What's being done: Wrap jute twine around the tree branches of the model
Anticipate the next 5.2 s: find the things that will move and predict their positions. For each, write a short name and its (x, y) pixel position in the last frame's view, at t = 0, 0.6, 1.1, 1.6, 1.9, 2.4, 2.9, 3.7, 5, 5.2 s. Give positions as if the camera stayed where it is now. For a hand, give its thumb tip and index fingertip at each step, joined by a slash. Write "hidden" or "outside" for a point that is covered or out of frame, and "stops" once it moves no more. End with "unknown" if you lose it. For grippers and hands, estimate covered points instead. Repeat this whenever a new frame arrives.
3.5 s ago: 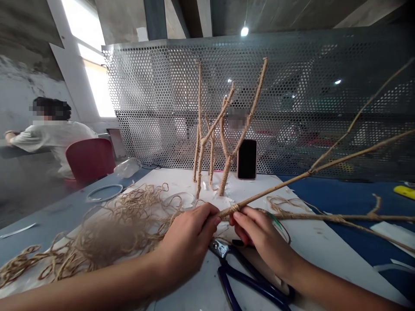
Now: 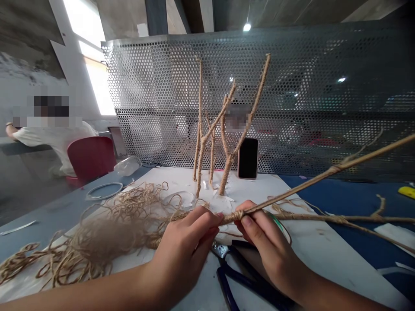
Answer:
long forked branch: (288, 193) (287, 192) (287, 190) (285, 203) (287, 202) (286, 194) (285, 193) (287, 205) (286, 207) (286, 209)
jute twine strand: (237, 215) (236, 215) (233, 210) (231, 213) (231, 216) (230, 211) (230, 209) (231, 217) (231, 218) (226, 220)
left hand: (212, 230)/(225, 226) (215, 225)/(218, 235) (213, 218)/(215, 219) (212, 219)/(212, 220) (215, 227)/(216, 228) (213, 220)/(214, 221) (214, 217)/(216, 218) (214, 227)/(215, 231) stops
right hand: (242, 215)/(236, 227) (242, 216)/(236, 227) (239, 213)/(237, 228) (237, 214)/(243, 235) (237, 217)/(234, 231) (235, 211)/(238, 231) (235, 214)/(235, 235) (234, 216)/(241, 246) (231, 224)/(224, 238) (229, 226)/(222, 238)

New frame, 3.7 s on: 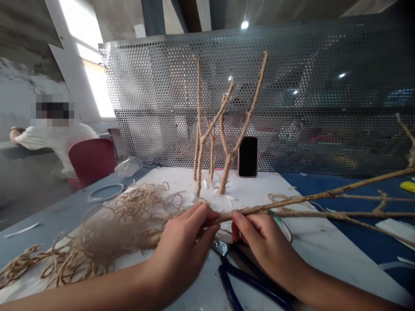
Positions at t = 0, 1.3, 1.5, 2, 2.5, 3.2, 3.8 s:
long forked branch: (287, 202) (286, 204) (285, 206) (284, 212) (282, 206) (279, 200) (279, 200)
left hand: (214, 226)/(215, 229) (213, 224)/(214, 229) (212, 226)/(214, 229) (215, 224)/(218, 225) (212, 220)/(213, 222) (211, 222)/(212, 227) (217, 221)/(216, 239)
right hand: (234, 214)/(241, 244) (232, 221)/(224, 236) (229, 224)/(223, 236) (226, 224)/(225, 236) (227, 219)/(233, 243) (229, 216)/(231, 237) (228, 217)/(223, 231)

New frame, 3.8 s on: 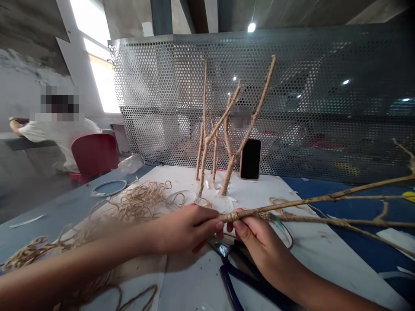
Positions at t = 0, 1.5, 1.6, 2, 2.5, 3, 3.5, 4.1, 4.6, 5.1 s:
long forked branch: (285, 205) (290, 196) (289, 195) (291, 196) (290, 201) (288, 209) (288, 206) (287, 199) (287, 206) (287, 211)
left hand: (223, 222)/(221, 239) (223, 225)/(219, 232) (223, 224)/(220, 234) (221, 219)/(219, 226) (217, 217)/(214, 220) (220, 224)/(217, 225) (223, 220)/(218, 227) (219, 219)/(214, 220) (219, 220)/(213, 223) (221, 221)/(221, 224)
right hand: (234, 219)/(228, 233) (237, 215)/(244, 239) (238, 215)/(245, 239) (239, 217)/(239, 231) (236, 214)/(235, 230) (237, 214)/(241, 238) (238, 216)/(241, 235) (238, 212)/(239, 233) (240, 210)/(242, 237) (236, 217)/(241, 236)

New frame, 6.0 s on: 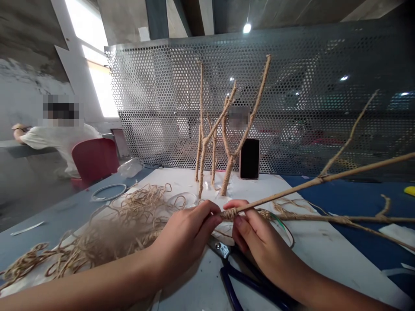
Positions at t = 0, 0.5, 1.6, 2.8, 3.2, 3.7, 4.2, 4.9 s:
long forked branch: (283, 194) (283, 195) (276, 195) (273, 197) (276, 199) (275, 196) (280, 203) (283, 210)
left hand: (217, 216)/(218, 221) (224, 224)/(226, 232) (222, 221)/(222, 232) (219, 221)/(221, 230) (220, 223)/(221, 232) (219, 217)/(219, 222) (216, 218)/(216, 216) (225, 226)/(215, 238)
right hand: (236, 215)/(232, 222) (233, 217)/(233, 220) (233, 217)/(243, 237) (232, 219)/(243, 238) (230, 221)/(245, 239) (230, 216)/(240, 242) (232, 218)/(234, 240) (237, 217)/(245, 247)

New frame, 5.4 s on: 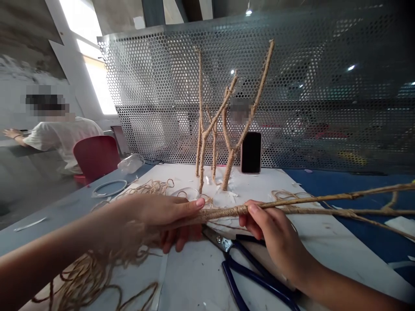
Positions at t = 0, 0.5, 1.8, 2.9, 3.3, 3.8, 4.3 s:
long forked branch: (292, 201) (293, 198) (291, 180) (296, 179) (297, 189) (296, 197) (295, 201)
jute twine strand: (239, 210) (245, 203) (242, 193) (244, 196) (243, 200) (237, 198) (235, 202)
left hand: (206, 195)/(201, 243) (170, 199)/(155, 217) (212, 205)/(209, 213) (210, 205)/(212, 208) (209, 207)/(209, 206) (206, 201)/(203, 200) (213, 204)/(210, 196)
right hand: (250, 203)/(248, 230) (258, 197)/(255, 217) (252, 191)/(249, 209) (253, 194)/(250, 211) (254, 198)/(258, 220) (247, 196)/(244, 213) (248, 196)/(243, 217)

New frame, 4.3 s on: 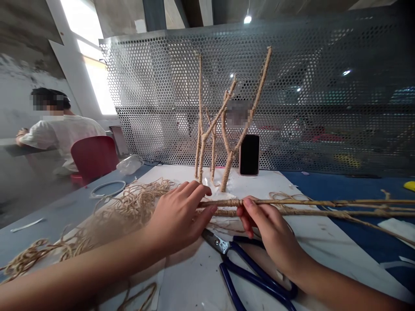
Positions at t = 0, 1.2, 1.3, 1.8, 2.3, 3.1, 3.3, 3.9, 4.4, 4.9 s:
long forked branch: (290, 202) (280, 211) (280, 211) (279, 211) (280, 216) (281, 210) (281, 207) (278, 209) (276, 202) (277, 208)
jute twine strand: (233, 203) (225, 220) (224, 221) (223, 222) (223, 224) (223, 222) (220, 223) (223, 218) stops
left hand: (212, 205)/(209, 198) (220, 228)/(223, 226) (220, 228)/(222, 226) (219, 228)/(221, 227) (217, 229)/(219, 231) (218, 228)/(217, 228) (217, 227)/(220, 220) (219, 227)/(217, 227) (217, 227)/(222, 226) (219, 231)/(222, 226)
right hand: (246, 197)/(241, 218) (227, 223)/(235, 245) (226, 224)/(230, 242) (226, 223)/(211, 223) (226, 231)/(233, 253) (226, 219)/(238, 252) (228, 219)/(238, 252) (228, 216)/(230, 245) (226, 218)/(230, 245) (228, 224)/(233, 244)

